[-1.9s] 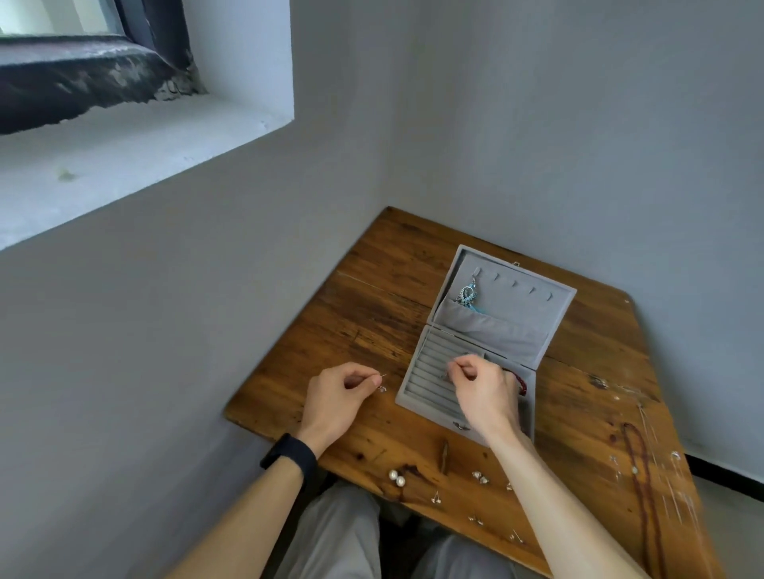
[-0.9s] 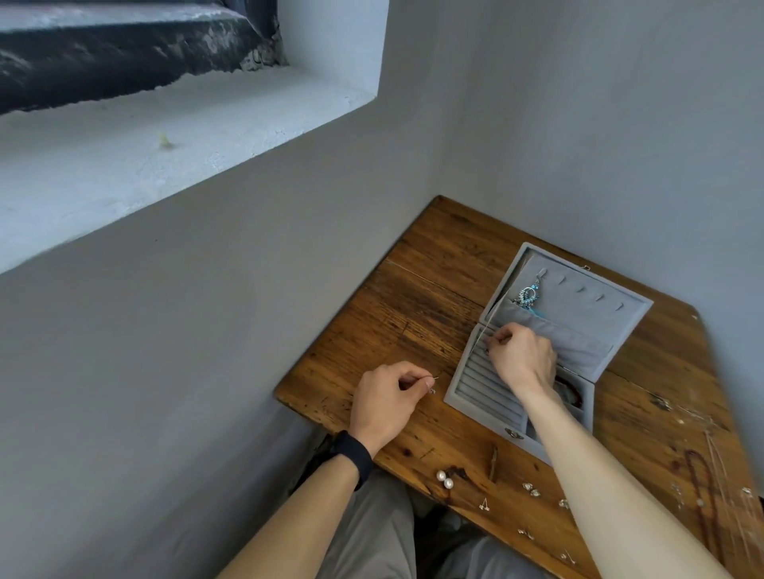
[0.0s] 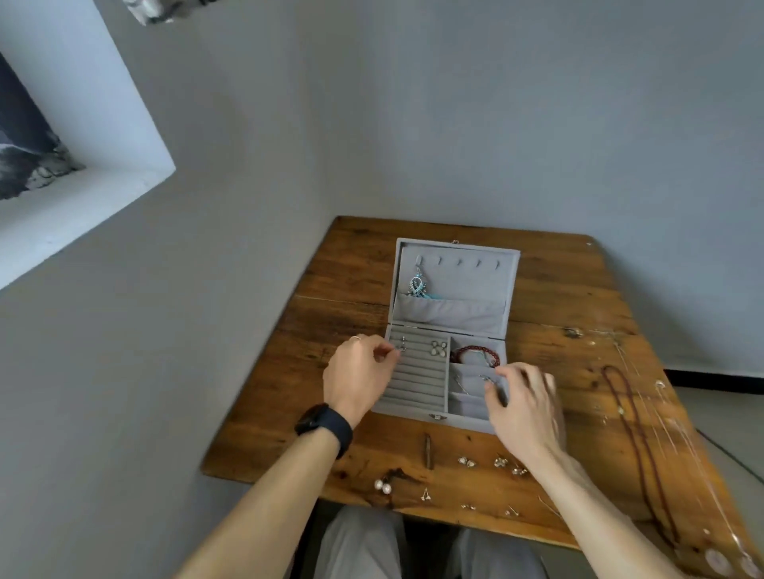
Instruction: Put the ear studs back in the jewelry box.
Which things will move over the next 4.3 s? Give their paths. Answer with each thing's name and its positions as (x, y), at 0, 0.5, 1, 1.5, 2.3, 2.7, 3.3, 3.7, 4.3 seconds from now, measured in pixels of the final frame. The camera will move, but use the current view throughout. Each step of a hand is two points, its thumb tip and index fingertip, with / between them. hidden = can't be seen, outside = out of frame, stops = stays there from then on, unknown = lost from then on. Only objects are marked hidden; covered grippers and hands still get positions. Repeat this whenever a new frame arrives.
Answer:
white pearl stud: (387, 488) (387, 488) (387, 488) (387, 488) (387, 488) (387, 488) (387, 488) (387, 488) (457, 387)
white pearl stud: (378, 485) (378, 485) (378, 485) (378, 485) (378, 485) (378, 485) (378, 485) (379, 485) (358, 421)
left hand: (396, 347)/(394, 347) (400, 332)/(392, 336) (401, 329)/(392, 336) (392, 339)/(398, 332) (389, 346)/(396, 332) (377, 413)/(387, 393) (376, 495)/(378, 469) (375, 485)/(377, 470) (362, 425)/(360, 420)
right hand: (492, 388)/(499, 376) (490, 393)/(493, 390) (490, 393)/(493, 391) (490, 393)/(493, 390) (494, 391)/(492, 387) (489, 427)/(485, 407) (388, 507)/(396, 482) (384, 498)/(389, 485) (459, 392)/(459, 382)

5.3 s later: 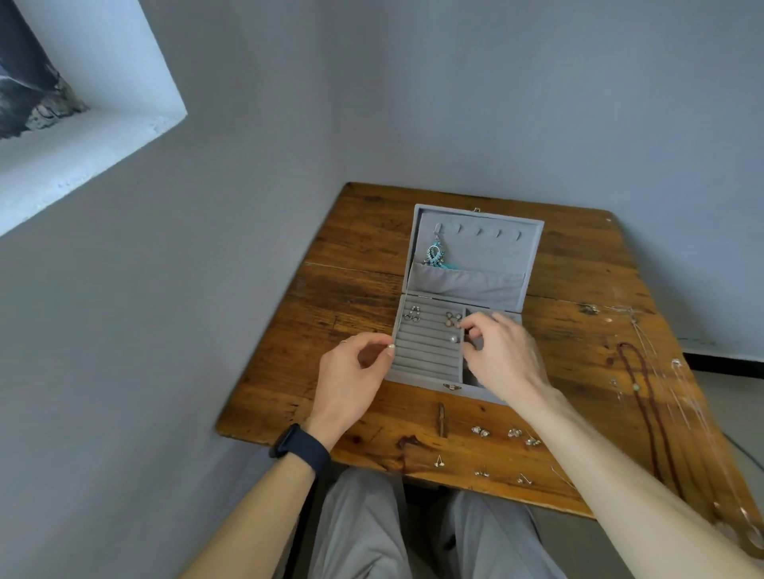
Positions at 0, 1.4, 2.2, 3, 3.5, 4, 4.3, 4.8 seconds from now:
white pearl stud: (392, 346) (450, 336) stops
ornate crystal stud: (532, 442) (532, 442) (532, 442) (541, 427) (518, 392) (444, 339) (434, 335) (429, 339)
ornate crystal stud: (514, 433) (514, 433) (514, 433) (473, 393) (411, 355) (399, 329) (391, 331) (380, 335)
left hand: (390, 347)/(395, 336) (451, 344)/(456, 327) (527, 432)/(526, 402) (474, 398)/(477, 392) (412, 360)/(413, 352) (398, 330)/(400, 325) (388, 331)/(386, 326) (378, 336)/(377, 330)
right hand: (464, 342)/(461, 322) (513, 380)/(518, 361) (545, 453)/(544, 426) (548, 439)/(547, 433) (521, 396)/(523, 396) (448, 341)/(446, 338) (436, 328)/(429, 328) (432, 331)/(426, 337)

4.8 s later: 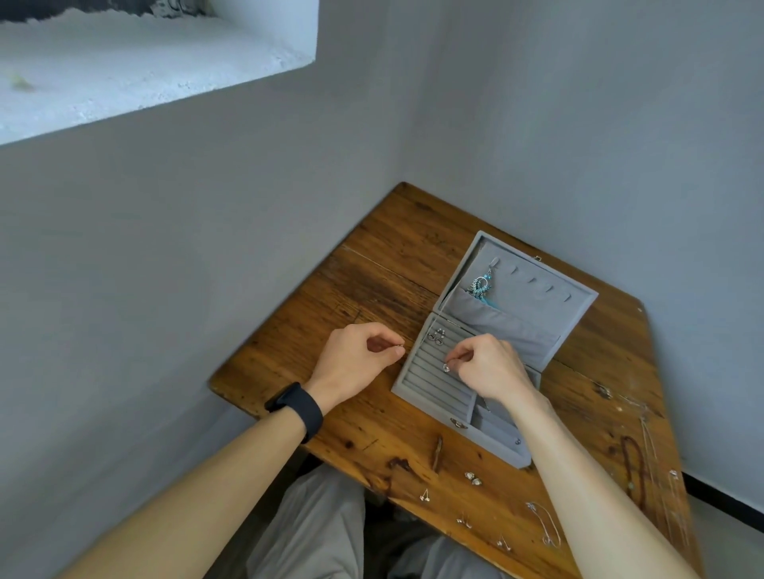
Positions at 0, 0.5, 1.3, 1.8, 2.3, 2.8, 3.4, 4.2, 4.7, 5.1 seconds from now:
ornate crystal stud: (405, 347) (427, 345) (445, 357) stops
round silver stud: (476, 481) (476, 481) (476, 481) (476, 481) (476, 481) (476, 481) (479, 481) (488, 429) (490, 433) (491, 425)
round silver stud: (469, 475) (469, 475) (469, 475) (469, 475) (469, 475) (469, 475) (472, 474) (428, 362) hidden hidden
left hand: (403, 348)/(403, 342) (428, 344)/(427, 340) (451, 350)/(449, 349) (456, 357)/(453, 350) (456, 365)/(456, 346) (451, 413)/(461, 397) (480, 467)/(480, 456) (432, 358)/(429, 355) (431, 340)/(429, 340) (428, 347)/(428, 346)
right hand: (452, 361)/(446, 364) (477, 353)/(469, 346) (517, 427)/(521, 413) (517, 428)/(519, 413) (518, 429)/(520, 413) (524, 459)/(533, 437) (485, 488)/(484, 471) (492, 438)/(493, 434) (493, 440)/(495, 438) (493, 433)/(492, 429)

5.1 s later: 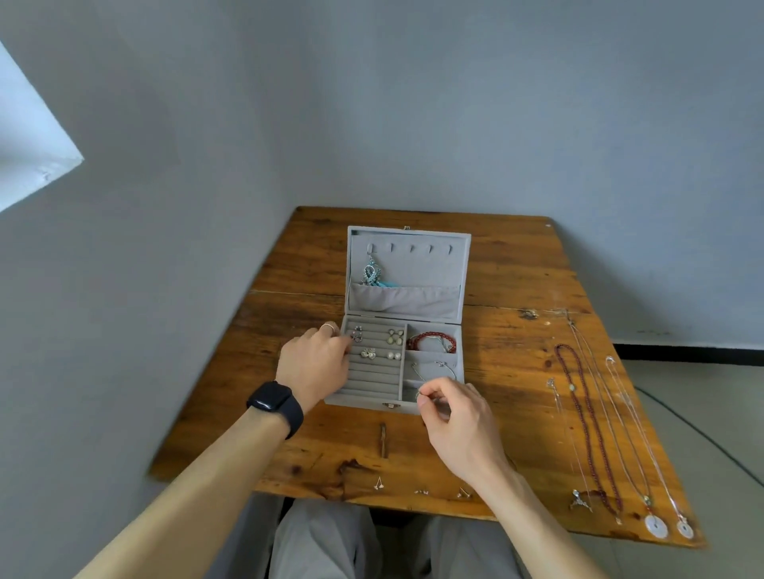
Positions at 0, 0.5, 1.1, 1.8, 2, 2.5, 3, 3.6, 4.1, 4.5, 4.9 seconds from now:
round silver stud: (418, 393) (369, 350) (350, 350) stops
tiny silver stud: (418, 491) (418, 491) (418, 491) (418, 491) (418, 491) (418, 491) (418, 491) (418, 491) (418, 486) (363, 431) (324, 378)
tiny silver stud: (425, 493) (425, 493) (425, 493) (425, 493) (425, 493) (425, 493) (425, 493) (425, 493) (424, 489) (446, 453) (413, 392)
left hand: (343, 348)/(346, 347) (339, 367)/(343, 351) (341, 373)/(341, 350) (337, 377)/(342, 358) (335, 376)/(341, 358) (343, 369)/(346, 342) (342, 374)/(345, 351) (397, 480)/(398, 452) (412, 489)/(413, 482) (356, 435)/(358, 427) (321, 378)/(322, 375)
right hand: (420, 399)/(419, 396) (370, 349)/(368, 347) (346, 344)/(346, 339) (392, 364)/(385, 354) (417, 405)/(412, 389) (421, 434)/(427, 399) (423, 437)/(428, 397) (439, 493)/(441, 473) (427, 497)/(428, 489) (450, 457)/(445, 454) (417, 393)/(412, 391)

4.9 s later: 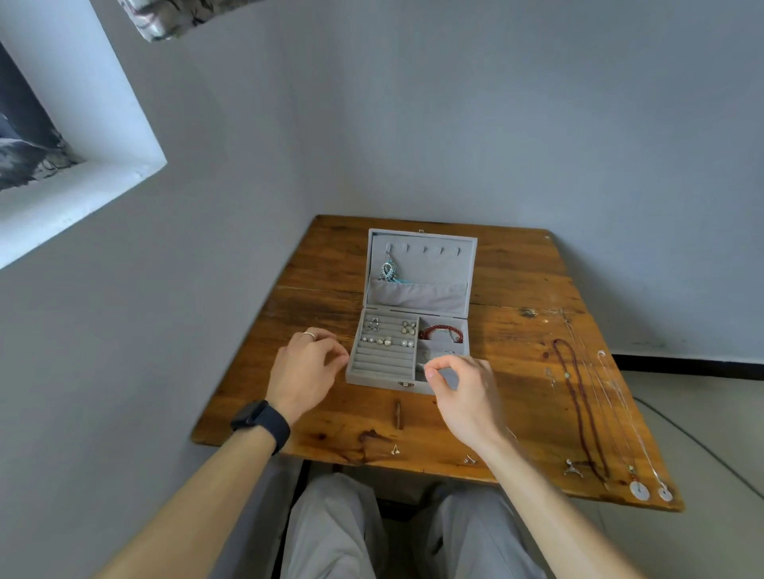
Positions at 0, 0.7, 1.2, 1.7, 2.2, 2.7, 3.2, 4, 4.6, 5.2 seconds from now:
tiny silver stud: (426, 367) (369, 348) (366, 347) (398, 347) (379, 346) hidden hidden hidden (366, 351) (366, 351)
left hand: (346, 354)/(346, 353) (359, 341)/(361, 334) (355, 348)/(353, 338) (352, 363)/(350, 349) (349, 378)/(346, 346) (347, 378)/(342, 344) (345, 379)/(341, 346) (345, 381)/(340, 347) (345, 386)/(340, 350) (466, 453)/(462, 436)
right hand: (430, 367)/(426, 365) (370, 343)/(369, 342) (369, 343)/(369, 339) (401, 348)/(396, 345) (380, 346)/(377, 338) (369, 342)/(370, 339) (369, 347)/(373, 342) (366, 346)/(369, 342) (477, 410)/(470, 399) (485, 468)/(484, 452)

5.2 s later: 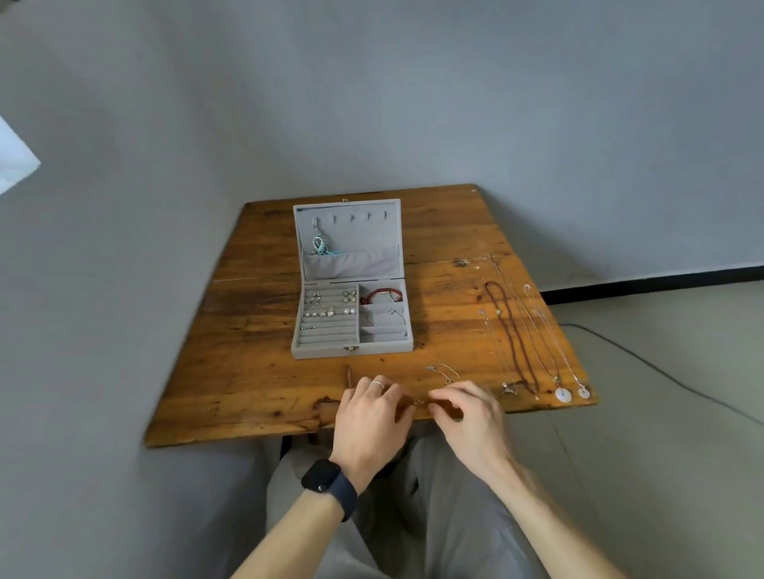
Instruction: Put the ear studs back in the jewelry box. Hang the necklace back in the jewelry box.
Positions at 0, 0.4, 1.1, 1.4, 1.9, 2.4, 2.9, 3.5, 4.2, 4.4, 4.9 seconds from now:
small silver post stud: (418, 402) (417, 403) (353, 322) hidden hidden hidden hidden hidden hidden hidden hidden
small silver post stud: (424, 402) (423, 402) (392, 357) (401, 367) (384, 336) (356, 316) hidden hidden hidden hidden hidden
left hand: (413, 399)/(409, 386) (413, 404)/(410, 403) (348, 317)/(350, 318) (349, 315)/(347, 315) (343, 328)/(349, 321) (309, 341)/(315, 328) (329, 317)/(332, 316) (346, 315)/(348, 316) (351, 326)/(348, 328) (347, 327)/(345, 326) (375, 321)/(381, 312)
right hand: (434, 409)/(431, 396) (427, 411)/(429, 401) (398, 360)/(394, 359) (405, 369)/(402, 368) (389, 338)/(385, 336) (356, 313)/(354, 314) (352, 317)/(347, 309) (386, 324)/(381, 316) (390, 334)/(386, 337) (388, 335)/(386, 335) (474, 373)/(479, 362)

